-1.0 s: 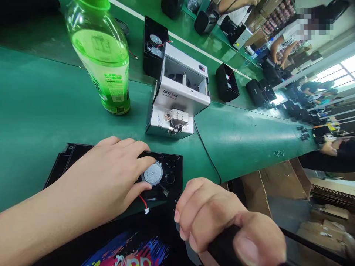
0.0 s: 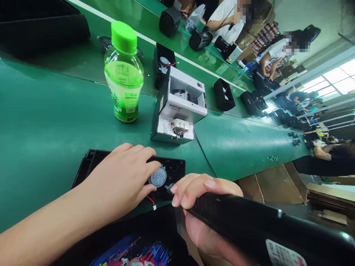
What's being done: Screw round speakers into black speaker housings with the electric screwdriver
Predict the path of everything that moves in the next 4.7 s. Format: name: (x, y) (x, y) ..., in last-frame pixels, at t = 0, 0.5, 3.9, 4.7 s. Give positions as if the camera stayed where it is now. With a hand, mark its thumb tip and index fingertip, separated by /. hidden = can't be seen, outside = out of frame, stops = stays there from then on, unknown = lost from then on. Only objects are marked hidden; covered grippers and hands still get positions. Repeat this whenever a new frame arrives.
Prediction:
black electric screwdriver: (255, 228) (340, 79) hidden (177, 192)
left hand: (150, 180)/(156, 170) (158, 188)/(163, 179) (125, 176)/(130, 163) (127, 178)/(127, 172)

